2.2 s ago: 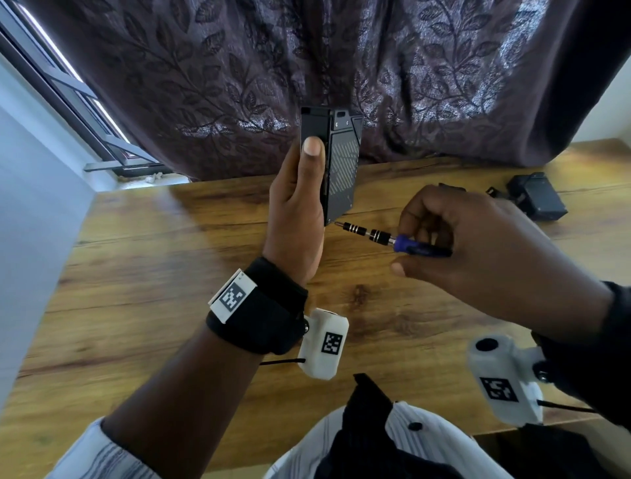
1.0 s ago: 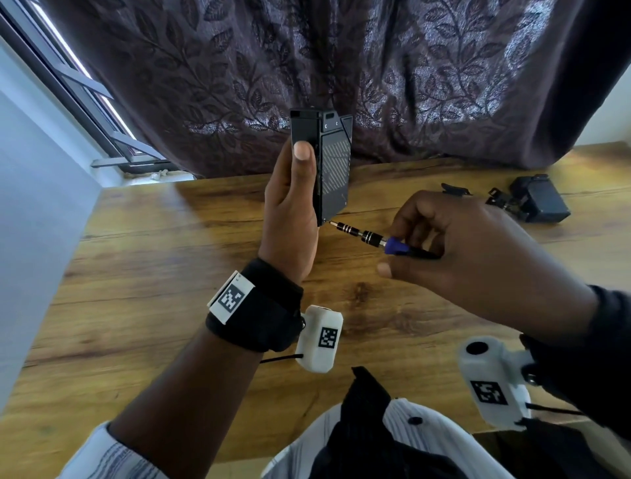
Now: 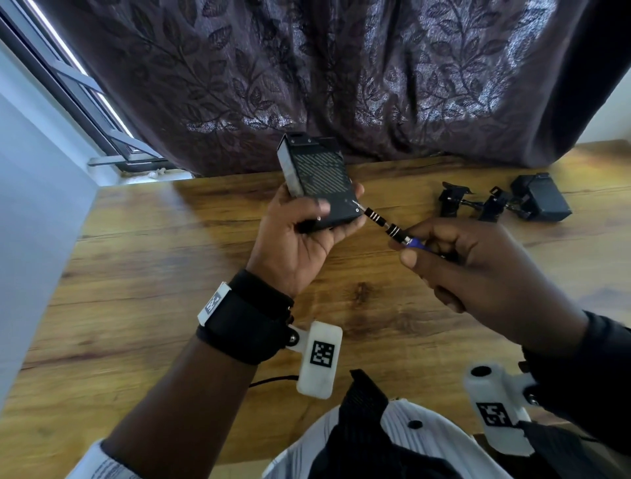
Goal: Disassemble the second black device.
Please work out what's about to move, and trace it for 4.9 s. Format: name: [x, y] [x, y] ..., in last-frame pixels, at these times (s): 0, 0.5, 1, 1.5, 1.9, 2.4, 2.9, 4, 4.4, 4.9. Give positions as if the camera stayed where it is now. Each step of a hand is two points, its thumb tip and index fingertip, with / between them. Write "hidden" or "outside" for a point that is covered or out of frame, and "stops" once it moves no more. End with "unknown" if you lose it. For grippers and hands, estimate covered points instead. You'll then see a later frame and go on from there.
black carbon-pattern box device: [318, 182] [349, 184] [336, 176] [341, 180] [346, 184] [342, 187] [356, 198] [389, 165] [403, 153] [401, 154]
blue and black precision screwdriver: [410, 242] [458, 256] [464, 269] [459, 272] [462, 270] [457, 275] [449, 267] [506, 237] [517, 216] [503, 215]
left hand: [324, 204]/[331, 182] [346, 231]/[352, 173] [366, 222]/[342, 167] [367, 230]/[338, 164] [370, 237]/[338, 169] [366, 237]/[335, 172] [317, 166]/[356, 164] [352, 134]/[384, 124] [371, 121]/[398, 115] [371, 125]/[400, 122]
right hand: [406, 255]/[393, 252] [454, 263]/[436, 228] [458, 290]/[442, 247] [457, 287]/[436, 248] [462, 280]/[437, 243] [458, 284]/[437, 244] [450, 300]/[440, 268] [503, 258]/[528, 244] [510, 240]/[540, 216] [499, 233]/[526, 217]

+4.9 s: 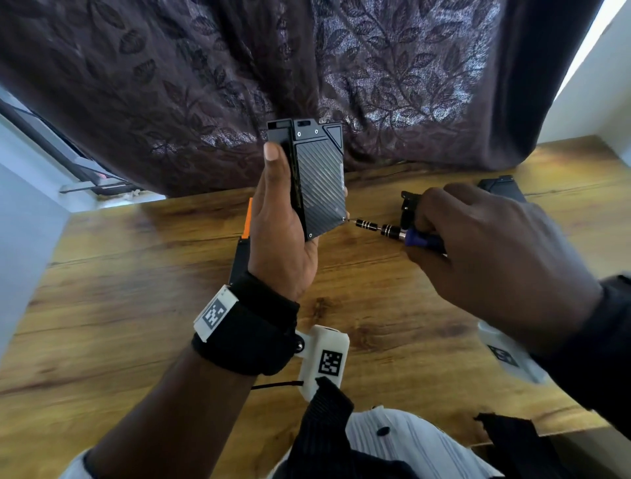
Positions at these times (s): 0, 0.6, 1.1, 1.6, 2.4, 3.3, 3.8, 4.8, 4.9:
black carbon-pattern box device: [312, 178] [317, 179] [289, 213] [244, 219] [220, 243] [199, 279] [218, 266] [240, 281] [240, 293]
blue and black precision screwdriver: [408, 236] [409, 240] [388, 270] [340, 273] [304, 308] [285, 355] [301, 336] [348, 313] [351, 317]
left hand: [268, 153]/[313, 145] [269, 154]/[313, 145] [241, 193]/[287, 176] [193, 195]/[248, 181] [169, 221]/[231, 206] [145, 259]/[212, 239] [164, 247]/[228, 227] [199, 270]/[243, 258] [238, 291]/[241, 276]
right hand: [404, 255]/[430, 238] [407, 249]/[442, 261] [380, 273]/[416, 284] [330, 278]/[362, 282] [301, 326]/[311, 305] [262, 377]/[296, 352] [284, 347]/[305, 321] [349, 313]/[332, 304] [351, 319]/[334, 309]

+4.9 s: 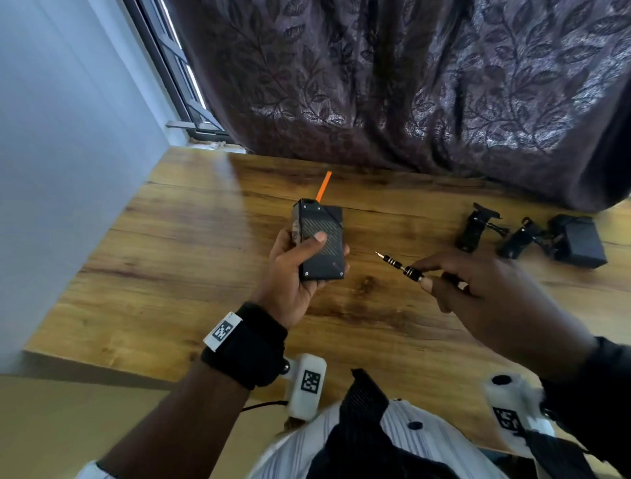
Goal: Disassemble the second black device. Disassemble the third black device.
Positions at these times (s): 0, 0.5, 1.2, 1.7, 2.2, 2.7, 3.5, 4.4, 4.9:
black carbon-pattern box device: [319, 240] [302, 276] [297, 266] [290, 260] stops
black carbon-pattern box device: [578, 240] [578, 240] [578, 240] [578, 240] [578, 240] [581, 238] [600, 262] [396, 222] [394, 230]
blue and black precision screwdriver: [425, 279] [427, 295] [419, 288] [439, 287] [570, 278] [627, 241] outside [505, 227] [487, 222]
left hand: [321, 236]/[318, 229] [301, 262]/[296, 260] [317, 283]/[280, 259] [321, 270]/[268, 241] [451, 269]/[439, 233] [509, 272]/[495, 249] [517, 244]/[506, 221] [416, 173]/[404, 160] [424, 176]/[387, 149]
right hand: [427, 280]/[409, 271] [430, 300]/[416, 293] [423, 295]/[409, 288] [441, 295]/[428, 286] [556, 282]/[557, 282] [585, 239]/[609, 244] [595, 273]/[626, 265] [503, 239]/[486, 204] [482, 243]/[483, 183]

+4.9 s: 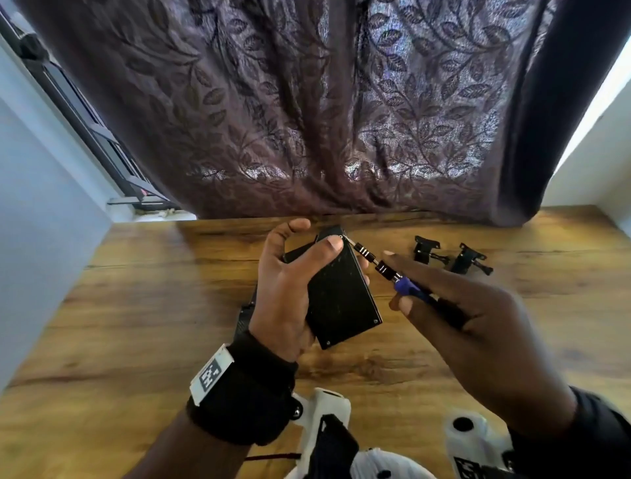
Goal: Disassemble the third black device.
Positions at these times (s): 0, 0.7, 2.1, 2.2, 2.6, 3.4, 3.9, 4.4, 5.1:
black carbon-pattern box device: [335, 289] [331, 285] [340, 263] [340, 264] [339, 265] [346, 259] [347, 266] [339, 273] [344, 281]
blue and black precision screwdriver: [403, 284] [401, 283] [441, 259] [444, 255] [440, 256] [441, 263] [448, 269] [435, 274] [441, 282]
left hand: [345, 244]/[312, 219] [336, 242]/[306, 221] [363, 242]/[355, 212] [364, 241]/[356, 212] [365, 242]/[356, 213] [370, 241]/[362, 210] [372, 248]/[365, 215] [364, 253]/[359, 223] [375, 260]/[370, 231]
right hand: [404, 303]/[391, 250] [403, 300]/[389, 247] [422, 279]/[459, 262] [428, 278]/[464, 261] [427, 280]/[456, 256] [434, 263]/[458, 298] [446, 267]/[468, 292] [413, 286]/[440, 268] [457, 297]/[457, 302]

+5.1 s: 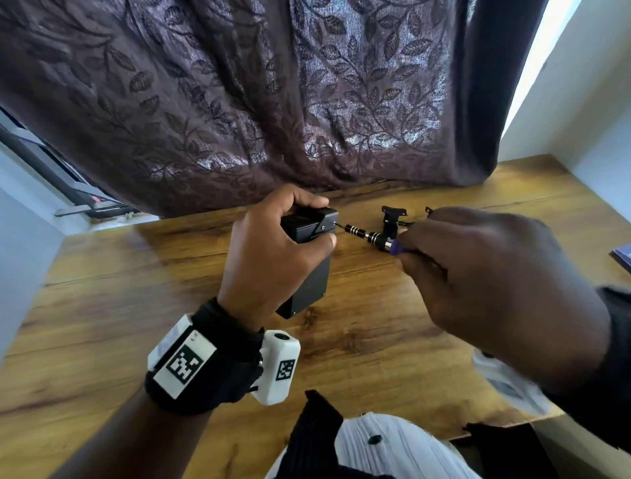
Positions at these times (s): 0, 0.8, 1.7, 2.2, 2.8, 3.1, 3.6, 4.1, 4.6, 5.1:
black carbon-pattern box device: [307, 260] [291, 268] [277, 264] [286, 276] [289, 263] [286, 259] [284, 258] [282, 259] [285, 264] [307, 254]
blue and black precision screwdriver: [395, 246] [375, 249] [363, 249] [334, 261] [336, 249] [339, 253] [341, 259] [348, 260] [357, 263] [384, 249]
left hand: [332, 234]/[323, 205] [315, 238]/[301, 213] [276, 236]/[269, 222] [268, 242]/[294, 246] [277, 223]/[272, 212] [276, 220]/[266, 202] [277, 216]/[266, 199] [284, 227]/[269, 206] [291, 236]/[278, 210] [327, 246]/[302, 196]
right hand: [411, 259]/[412, 264] [378, 268]/[377, 247] [360, 256]/[338, 232] [333, 269]/[318, 264] [343, 262]/[326, 232] [344, 271]/[327, 232] [348, 276]/[328, 234] [358, 274]/[331, 235] [369, 268]/[339, 237] [395, 250]/[404, 258]

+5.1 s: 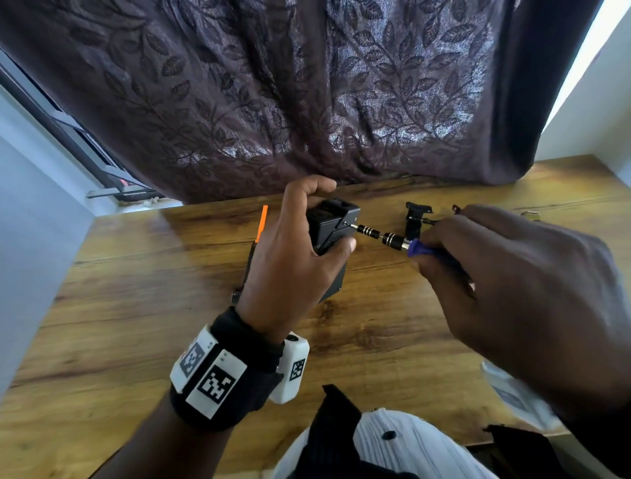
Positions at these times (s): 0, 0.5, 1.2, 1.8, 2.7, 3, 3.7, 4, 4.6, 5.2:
black carbon-pattern box device: [331, 247] [357, 242] [388, 234] [375, 230] [347, 229] [334, 248] [346, 243] [355, 243] [326, 210] [275, 175]
blue and black precision screwdriver: [415, 247] [449, 246] [493, 236] [466, 251] [425, 257] [421, 252] [418, 259] [425, 250] [414, 225] [400, 249]
left hand: [352, 240]/[330, 187] [377, 234]/[356, 183] [406, 231]/[397, 193] [390, 241]/[381, 201] [364, 238]/[356, 201] [352, 239]/[341, 209] [327, 202]/[329, 197] [357, 228]/[340, 207] [361, 235]/[359, 216] [321, 215]/[275, 168]
right hand: [427, 248]/[436, 257] [452, 247]/[484, 281] [479, 249]/[507, 252] [463, 248]/[475, 280] [423, 242]/[425, 280] [415, 245]/[449, 287] [395, 274]/[388, 280] [400, 274]/[390, 284] [409, 232]/[396, 233] [415, 271]/[392, 227]

